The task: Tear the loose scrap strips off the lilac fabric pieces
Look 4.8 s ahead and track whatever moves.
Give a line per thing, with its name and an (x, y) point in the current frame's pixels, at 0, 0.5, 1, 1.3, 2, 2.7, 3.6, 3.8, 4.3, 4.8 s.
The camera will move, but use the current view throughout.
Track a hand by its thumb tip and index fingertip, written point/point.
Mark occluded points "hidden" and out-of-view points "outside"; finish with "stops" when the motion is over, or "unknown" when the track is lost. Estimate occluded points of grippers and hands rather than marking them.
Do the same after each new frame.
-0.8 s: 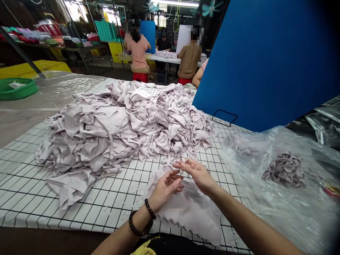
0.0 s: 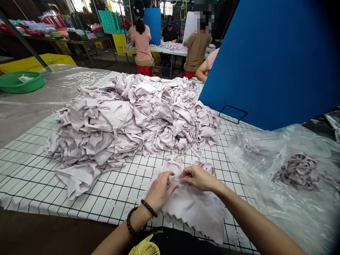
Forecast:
lilac scalloped fabric top with straps: (192, 203) (191, 204) (190, 205) (190, 204) (191, 206) (191, 201) (185, 197) stops
lilac scalloped fabric top with straps: hidden hidden hidden hidden hidden hidden (164, 137) (169, 135) (182, 141) (180, 139)
left hand: (178, 185)/(176, 178) (175, 181)/(172, 181) (174, 181)/(172, 182) (174, 181)/(172, 182) (171, 181)/(172, 184) (176, 181)/(176, 182) (164, 172)/(161, 166) (157, 156)/(156, 152) (182, 148)/(179, 141) (173, 131)/(175, 135)
right hand: (182, 180)/(183, 182) (177, 176)/(176, 180) (174, 176)/(175, 181) (174, 177)/(175, 181) (176, 185)/(173, 183) (178, 178)/(178, 180) (159, 145)/(160, 144) (171, 131)/(172, 134) (188, 129)/(188, 127) (189, 138)/(185, 128)

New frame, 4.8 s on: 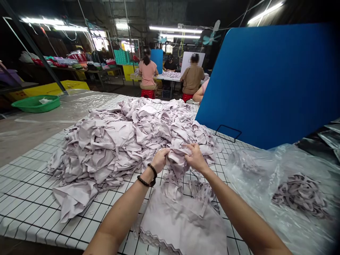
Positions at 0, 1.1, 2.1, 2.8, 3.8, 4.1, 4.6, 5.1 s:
lilac scalloped fabric top with straps: (177, 157) (171, 167) (170, 166) (184, 156) (203, 145) (218, 125) (195, 185) (187, 225)
left hand: (171, 150)/(173, 153) (159, 149)/(158, 149) (152, 152)/(153, 151) (157, 147)/(158, 145) (179, 133)/(173, 134) (193, 106)/(186, 110) (168, 159)/(165, 163) (147, 221)/(154, 219)
right hand: (186, 156)/(183, 146) (186, 162)/(185, 160) (198, 176)/(190, 175) (217, 142)/(213, 143) (238, 136)/(237, 134) (261, 116)/(260, 117) (234, 197)/(229, 197) outside

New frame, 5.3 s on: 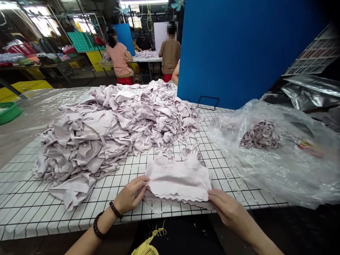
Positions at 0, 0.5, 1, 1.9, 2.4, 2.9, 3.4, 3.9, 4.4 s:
lilac scalloped fabric top with straps: (178, 181) (178, 179) (178, 172) (177, 176) (177, 178) (178, 180) (176, 181) (177, 178) (174, 173)
left hand: (144, 190)/(150, 187) (197, 173)/(200, 171) (194, 163)/(196, 160) stops
right hand: (215, 205)/(204, 200) (199, 141)/(200, 140) (199, 126)/(199, 126) (205, 143)/(207, 142) (206, 140)/(207, 144) (206, 143)/(204, 141) (207, 144)/(203, 143) (203, 139)/(203, 141) (201, 130)/(200, 133)

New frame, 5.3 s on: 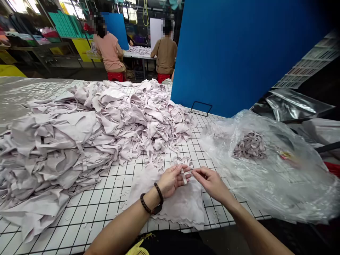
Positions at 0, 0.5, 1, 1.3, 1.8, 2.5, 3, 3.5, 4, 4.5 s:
lilac scalloped fabric top with straps: (167, 198) (168, 197) (169, 197) (169, 197) (166, 199) (166, 200) (166, 197) (166, 199) (166, 199) (160, 200)
left hand: (182, 166)/(186, 169) (189, 175)/(189, 176) (182, 184)/(179, 180) (180, 187)/(177, 184) (180, 186)/(177, 185) (180, 186)/(178, 187) (179, 190)/(179, 181) (176, 191)/(175, 179) (152, 175)/(153, 168) (151, 174)/(153, 167)
right hand: (192, 177)/(188, 176) (186, 174)/(188, 176) (185, 177)/(188, 179) (181, 179)/(181, 180) (179, 182)/(180, 180) (183, 184)/(184, 185) (186, 158)/(189, 162) (179, 149)/(186, 156) (149, 151)/(150, 153) (149, 128)/(149, 131)

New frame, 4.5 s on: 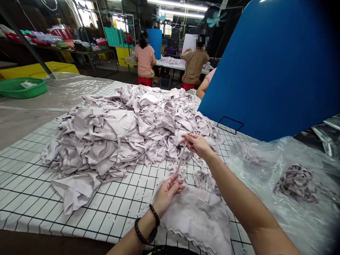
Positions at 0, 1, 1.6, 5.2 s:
left hand: (179, 182)/(178, 175) (183, 184)/(181, 189) (179, 195)/(175, 189) unknown
right hand: (184, 135)/(181, 138) (181, 186)/(182, 188) (180, 186)/(180, 191) (183, 165)/(179, 159)

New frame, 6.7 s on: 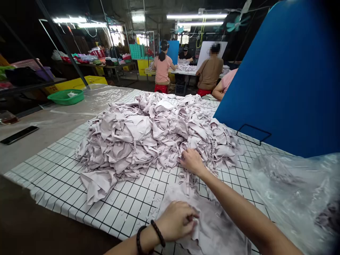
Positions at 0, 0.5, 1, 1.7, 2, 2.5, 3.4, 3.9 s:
lilac scalloped fabric top with straps: (188, 150) (206, 153) (223, 150) (196, 159) (206, 159) (224, 146) (210, 210) (206, 226)
left hand: (195, 220)/(199, 216) (202, 161)/(200, 150) (198, 135)/(197, 137) (190, 163)/(183, 155) (185, 167)/(184, 158) (194, 136)/(194, 133) (171, 197)/(181, 197) (168, 223)/(177, 218)
right hand: (183, 158)/(184, 156) (219, 142)/(220, 142) (256, 139)/(255, 140) (200, 166)/(200, 163) (224, 147)/(224, 148) (261, 133)/(263, 131) (261, 252)/(247, 240) outside

